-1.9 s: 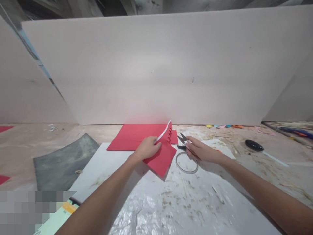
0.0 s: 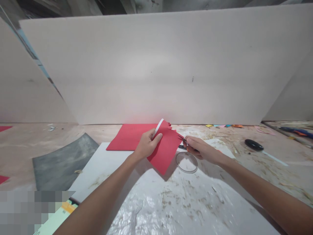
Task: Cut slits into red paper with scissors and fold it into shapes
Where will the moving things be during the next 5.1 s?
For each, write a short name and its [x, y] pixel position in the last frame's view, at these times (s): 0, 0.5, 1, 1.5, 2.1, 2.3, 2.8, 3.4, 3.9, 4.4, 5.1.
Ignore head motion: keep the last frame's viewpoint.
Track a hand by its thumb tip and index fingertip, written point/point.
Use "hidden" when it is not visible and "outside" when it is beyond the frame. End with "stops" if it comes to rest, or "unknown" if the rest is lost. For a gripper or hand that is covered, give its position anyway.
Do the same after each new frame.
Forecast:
red paper with white edge strip and slits: [165, 147] [165, 147] [165, 147] [167, 149] [168, 151] [169, 152] [170, 154] [174, 158] [174, 158] [169, 150] [188, 157]
small snip scissors: [187, 144] [186, 143] [186, 142] [186, 142] [186, 141] [186, 141] [185, 141] [185, 140] [185, 140] [191, 145] [177, 171]
left hand: [161, 135]/[158, 141] [162, 134]/[158, 141] [162, 135]/[158, 141] [164, 136]/[157, 143] [167, 137]/[159, 144] [168, 138]/[161, 145] [170, 139]/[164, 145] [173, 142]/[170, 148] [175, 143]/[171, 149] [167, 136]/[161, 143] [173, 133]/[175, 135]
right hand: [186, 138]/[187, 149] [185, 138]/[188, 149] [185, 139]/[191, 149] [185, 139]/[190, 149] [184, 139]/[193, 149] [184, 139]/[192, 149] [184, 140]/[193, 148] [183, 140]/[191, 149] [183, 141]/[189, 149] [188, 139]/[193, 149] [186, 140]/[184, 140]

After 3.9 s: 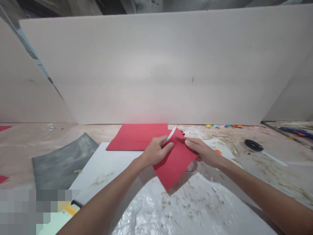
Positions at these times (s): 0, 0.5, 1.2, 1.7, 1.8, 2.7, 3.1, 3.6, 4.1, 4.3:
red paper with white edge strip and slits: [174, 159] [169, 150] [188, 157] [196, 175] [200, 180] [187, 173] [182, 170] [180, 168] stops
small snip scissors: [185, 140] [191, 145] [178, 173] stops
left hand: [175, 143]/[171, 149] [167, 136]/[161, 144] [173, 133]/[175, 136] [142, 119]/[137, 117] [153, 124]/[152, 120] [179, 152]/[180, 149] [179, 152]/[180, 153] [179, 151]/[181, 153] [177, 152]/[180, 154] [177, 152]/[180, 154]
right hand: [183, 141]/[189, 149] [188, 139]/[193, 149] [186, 140]/[184, 141] [190, 158]/[187, 157] [191, 163]/[187, 160] [190, 159]/[183, 161] [178, 157]/[177, 151] [178, 154]/[178, 157] stops

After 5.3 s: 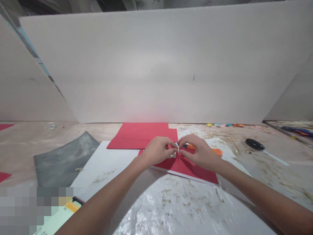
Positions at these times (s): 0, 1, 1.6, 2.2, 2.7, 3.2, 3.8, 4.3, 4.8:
right hand: [182, 149]/[180, 149] [180, 151]/[178, 151] [181, 151]/[180, 153] [180, 149]/[176, 151] [182, 151]/[180, 150] [182, 152]/[180, 151] [182, 152]/[180, 153] [183, 153]/[182, 155] [182, 152]/[180, 155]

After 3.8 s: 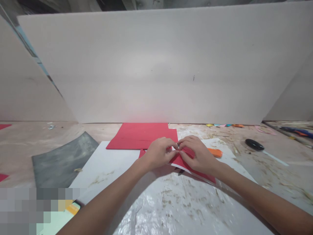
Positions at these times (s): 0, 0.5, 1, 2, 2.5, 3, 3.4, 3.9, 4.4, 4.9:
red paper with white edge strip and slits: [181, 162] [181, 162] [181, 161] [184, 163] [190, 160] [183, 152] [167, 137] [165, 146] [166, 147] [167, 148]
small snip scissors: [179, 172] [179, 172] [179, 172] [179, 172] [179, 172] [183, 169] [185, 168] [194, 143] [190, 144] [188, 143]
left hand: [178, 151]/[179, 153] [177, 151]/[180, 156] [179, 153]/[179, 155] [175, 157]/[176, 164] [169, 141]/[173, 141] [178, 145]/[177, 147] [164, 133]/[163, 135] [166, 139]/[163, 141] [168, 135]/[168, 136] [168, 135]/[169, 137]
right hand: [182, 152]/[180, 153] [184, 153]/[183, 155] [182, 152]/[180, 156] [184, 154]/[179, 148] [187, 146]/[183, 145] [189, 133]/[192, 136] [187, 165]/[185, 167] [187, 146]/[195, 149] [189, 142]/[191, 150] [186, 146]/[183, 148]

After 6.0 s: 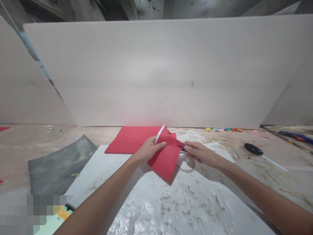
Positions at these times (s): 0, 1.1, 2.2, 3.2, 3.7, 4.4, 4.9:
red paper with white edge strip and slits: [165, 155] [168, 158] [172, 162] [171, 162] [167, 136] [178, 146] [178, 147]
small snip scissors: [184, 148] [185, 148] [183, 149] [182, 148] [183, 165] [188, 166] [188, 166]
left hand: [169, 142]/[169, 145] [172, 145]/[174, 145] [177, 150]/[179, 149] [175, 148]/[178, 150] [163, 134]/[162, 135] [164, 131]/[165, 131] [171, 141]/[172, 141]
right hand: [185, 146]/[184, 154] [183, 148]/[193, 155] [182, 149]/[192, 157] [183, 149]/[187, 157] [183, 165]/[179, 156] [189, 143]/[185, 144] [188, 144]/[185, 144]

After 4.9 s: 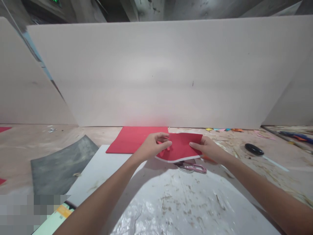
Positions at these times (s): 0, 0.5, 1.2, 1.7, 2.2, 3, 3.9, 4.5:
red paper with white edge strip and slits: [179, 146] [177, 146] [181, 169] [178, 168] stops
left hand: [172, 141]/[172, 141] [174, 143]/[175, 142] [181, 146]/[186, 142] [177, 153]/[182, 151] [174, 156]/[181, 154] [172, 153]/[178, 157] [175, 156]/[182, 157] [175, 154]/[181, 158]
right hand: [189, 144]/[186, 143] [186, 145]/[186, 136] [180, 154]/[179, 154] [179, 154]/[176, 155] [178, 156]/[174, 156] [177, 156]/[176, 159] [180, 157]/[179, 159] [181, 157]/[180, 161]

